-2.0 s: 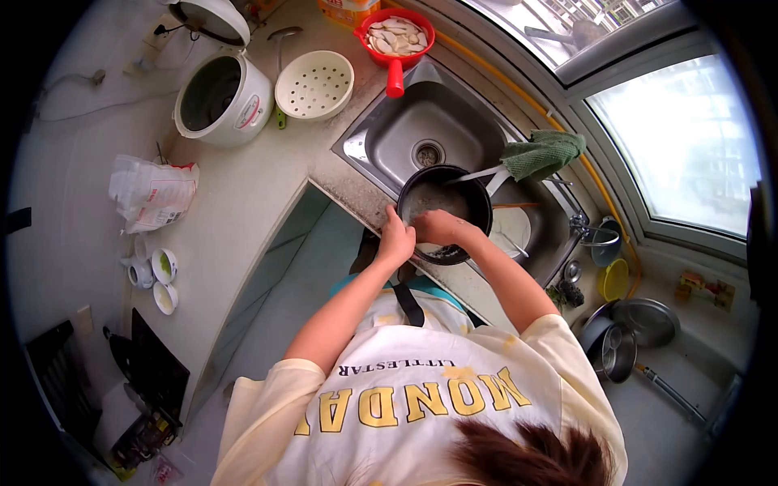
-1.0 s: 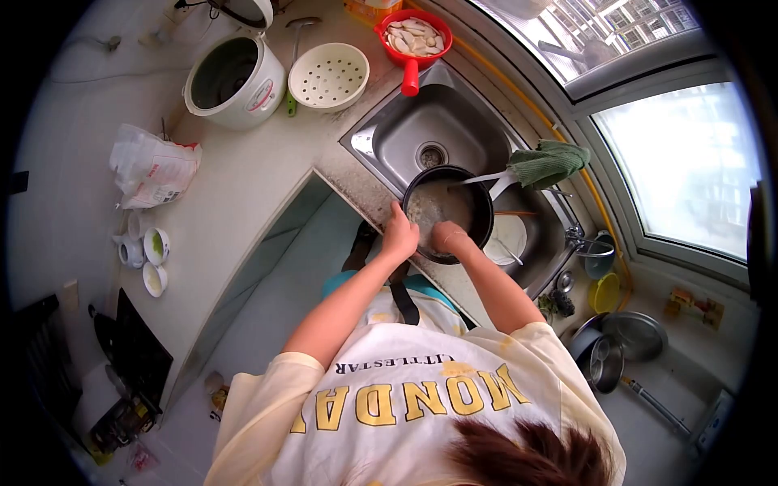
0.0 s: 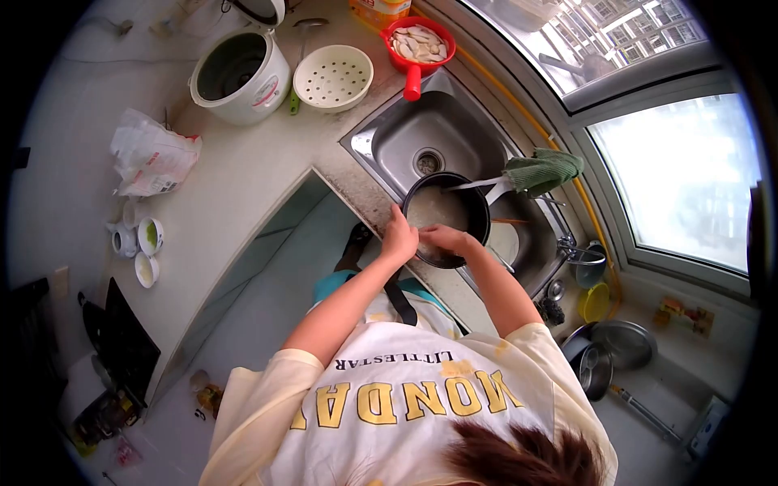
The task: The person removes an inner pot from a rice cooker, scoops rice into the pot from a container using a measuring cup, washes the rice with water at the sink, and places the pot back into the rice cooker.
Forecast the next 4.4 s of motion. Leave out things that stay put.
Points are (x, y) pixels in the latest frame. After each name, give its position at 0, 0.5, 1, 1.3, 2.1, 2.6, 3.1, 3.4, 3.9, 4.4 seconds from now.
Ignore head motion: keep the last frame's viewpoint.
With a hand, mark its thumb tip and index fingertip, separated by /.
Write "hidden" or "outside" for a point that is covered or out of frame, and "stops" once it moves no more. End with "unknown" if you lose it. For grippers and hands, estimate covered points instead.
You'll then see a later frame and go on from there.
right hand: (417, 235)/(418, 241) (440, 195)/(447, 196) (435, 225)/(437, 210) (423, 244)/(425, 241) (431, 214)/(433, 202) (423, 221)/(413, 225) (428, 209)/(438, 196) (427, 242)/(433, 235) (431, 207)/(426, 215) (425, 238)/(438, 217)

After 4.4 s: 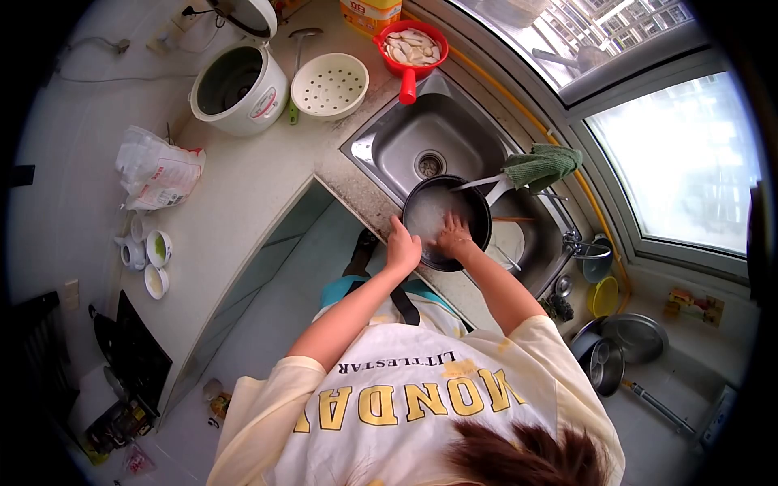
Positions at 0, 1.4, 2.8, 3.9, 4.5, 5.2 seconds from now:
black rice cooker inner pot: (446, 222) (440, 197) (420, 164) (415, 164) (417, 168) (446, 204)
left hand: (412, 235)/(398, 219) (406, 217)/(405, 195) (398, 174)/(361, 141) (411, 181)/(373, 138) (418, 187)/(386, 139) (415, 213)/(404, 195)
right hand: (429, 240)/(441, 218) (428, 197)/(441, 181) (418, 205)/(415, 210) (408, 215)/(408, 216) (409, 220)/(410, 224) (479, 216)/(473, 229)

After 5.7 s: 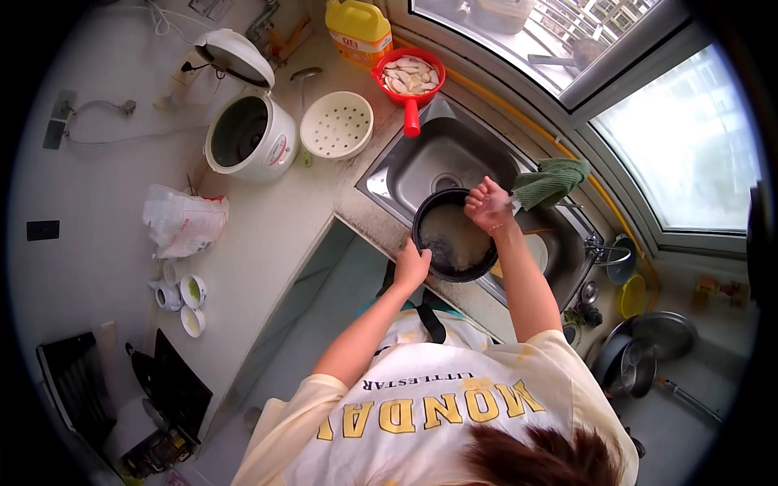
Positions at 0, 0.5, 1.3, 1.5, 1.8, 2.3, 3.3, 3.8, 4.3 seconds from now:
right hand: (482, 179)/(482, 194) (446, 253)/(452, 248) (454, 258)/(456, 251) (447, 234)/(444, 222) (447, 253)/(441, 243) (453, 232)/(457, 215) (451, 231)/(449, 221) (446, 251)/(438, 257) (455, 237)/(456, 227)

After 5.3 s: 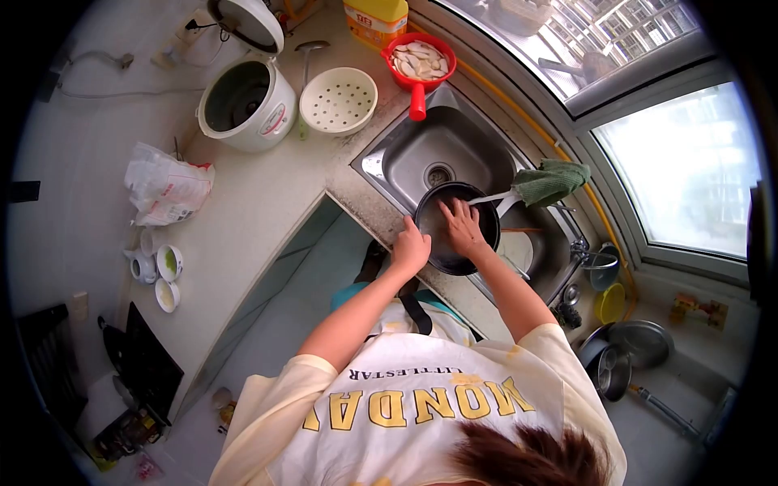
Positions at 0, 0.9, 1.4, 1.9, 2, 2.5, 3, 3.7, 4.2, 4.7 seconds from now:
black rice cooker inner pot: (456, 228) (456, 227) (452, 223) (421, 186) (420, 183) (415, 191) (415, 187) (415, 188) (420, 192) (458, 228)
left hand: (423, 235)/(407, 221) (424, 236)/(408, 221) (426, 244)/(431, 239) (400, 202)/(383, 194) (398, 199)/(372, 190) (405, 200)/(355, 184) (416, 193)/(365, 176) (428, 196)/(373, 171) (427, 201)/(382, 173) (428, 241)/(417, 232)
right hand: (446, 230)/(442, 202) (433, 228)/(444, 209) (505, 223)/(501, 229) (437, 222)/(436, 226) (434, 220)/(432, 225) (427, 234)/(428, 243) (423, 234)/(424, 242) (420, 236)/(422, 241) (424, 241)/(426, 246) (479, 235)/(490, 219)

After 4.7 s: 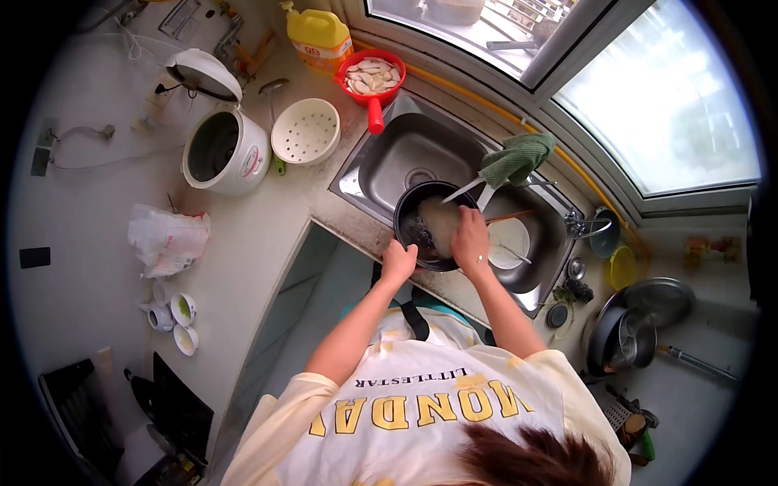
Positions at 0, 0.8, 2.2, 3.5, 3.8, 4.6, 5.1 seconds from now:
right hand: (459, 229)/(466, 211) (432, 246)/(437, 248) (425, 231)/(430, 224) (429, 240)/(430, 228) (424, 244)/(425, 229) (425, 247)/(420, 242) (444, 245)/(448, 234)

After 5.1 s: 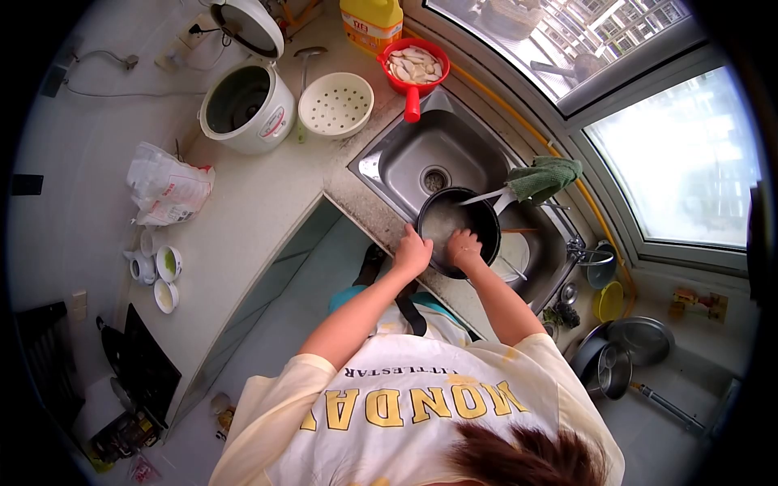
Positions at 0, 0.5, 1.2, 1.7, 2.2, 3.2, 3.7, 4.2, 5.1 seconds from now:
black rice cooker inner pot: (457, 232) (457, 234) (458, 236) (458, 234) (459, 234) (460, 234) (432, 211) (406, 183) (399, 179)
right hand: (452, 246)/(457, 235) (447, 225)/(443, 224) (436, 252)/(432, 254) (443, 235)/(451, 217) (438, 243)/(432, 245) (465, 221)/(468, 215) (463, 233)/(471, 226) (427, 217)/(427, 209) (415, 222)/(420, 223)

